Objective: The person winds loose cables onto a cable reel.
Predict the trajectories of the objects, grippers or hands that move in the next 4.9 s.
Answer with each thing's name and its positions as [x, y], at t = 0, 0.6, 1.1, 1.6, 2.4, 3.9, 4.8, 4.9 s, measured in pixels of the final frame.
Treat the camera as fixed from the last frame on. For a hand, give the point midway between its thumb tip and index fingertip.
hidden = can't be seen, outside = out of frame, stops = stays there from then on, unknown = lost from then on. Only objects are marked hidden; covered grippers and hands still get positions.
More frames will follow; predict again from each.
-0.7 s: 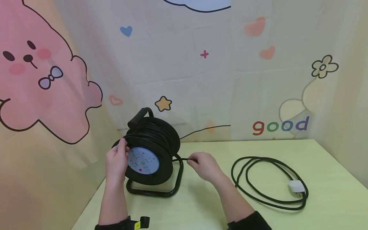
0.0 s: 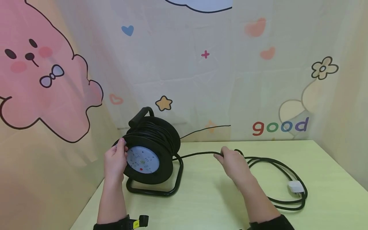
black power cable with white plug: [266, 177] [266, 177] [264, 177] [264, 179] [260, 180] [258, 179] [255, 179] [255, 179]
left hand: [132, 143] [132, 143] [131, 143] [131, 144] [137, 142] [171, 166] [171, 169] [171, 169]
right hand: [219, 155] [233, 148] [241, 150] [241, 148] [236, 147] [199, 151] [199, 159] [202, 158]

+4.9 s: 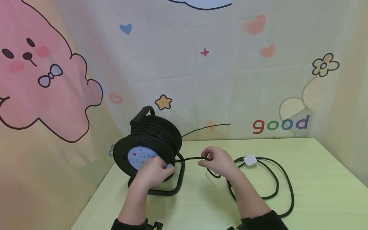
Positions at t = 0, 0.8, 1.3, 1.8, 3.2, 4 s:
left hand: [171, 169] [170, 168] [170, 168] [169, 167] [167, 181] [156, 185]
right hand: [202, 157] [227, 152] [240, 153] [246, 155] [219, 156] [201, 159]

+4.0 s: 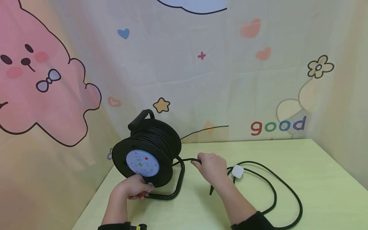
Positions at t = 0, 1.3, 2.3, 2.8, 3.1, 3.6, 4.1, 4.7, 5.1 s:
black power cable with white plug: [253, 185] [251, 188] [251, 186] [251, 186] [247, 185] [244, 185] [239, 182] [232, 182] [231, 184]
left hand: [154, 188] [156, 188] [157, 187] [157, 187] [157, 187] [154, 187] [142, 183] [135, 179] [134, 179]
right hand: [199, 162] [214, 165] [230, 161] [233, 160] [232, 160] [225, 157] [209, 157] [205, 163] [215, 166]

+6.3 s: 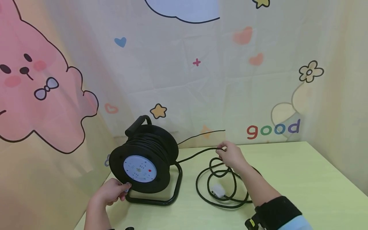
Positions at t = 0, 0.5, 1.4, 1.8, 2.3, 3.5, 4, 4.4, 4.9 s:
black power cable with white plug: [224, 178] [233, 168] [238, 169] [246, 173] [257, 174] [258, 180] [254, 180] [251, 181] [249, 180]
left hand: [134, 186] [134, 186] [135, 186] [133, 186] [134, 186] [128, 179] [124, 171] [122, 165] [124, 156]
right hand: [217, 148] [232, 149] [251, 145] [251, 142] [253, 144] [245, 143] [235, 145] [227, 147] [217, 150]

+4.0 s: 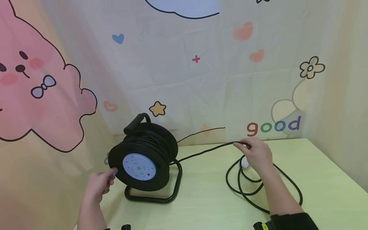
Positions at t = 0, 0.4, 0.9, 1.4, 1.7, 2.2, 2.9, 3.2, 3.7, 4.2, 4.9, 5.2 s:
black power cable with white plug: [254, 178] [252, 178] [249, 178] [246, 177] [244, 177] [239, 176] [236, 175] [238, 176] [243, 180] [248, 179] [246, 177] [242, 176]
left hand: [124, 170] [122, 163] [123, 154] [127, 150] [129, 150] [140, 152] [150, 156] [152, 157] [152, 157] [151, 157] [156, 160] [160, 165]
right hand: [235, 143] [227, 145] [217, 148] [208, 150] [204, 151] [198, 149] [192, 153] [205, 157] [240, 161] [244, 158] [238, 154] [231, 151]

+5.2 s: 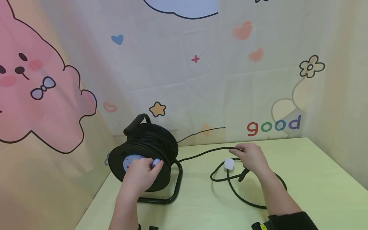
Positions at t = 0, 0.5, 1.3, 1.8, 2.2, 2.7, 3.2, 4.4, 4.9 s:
black power cable with white plug: [243, 176] [236, 174] [222, 178] [222, 179] [226, 180] [221, 180] [225, 174] [242, 173] [246, 170]
left hand: [161, 165] [166, 173] [168, 184] stops
right hand: [231, 151] [216, 150] [200, 158] [210, 163] [225, 172] [229, 165] [229, 149] [254, 137] [260, 129]

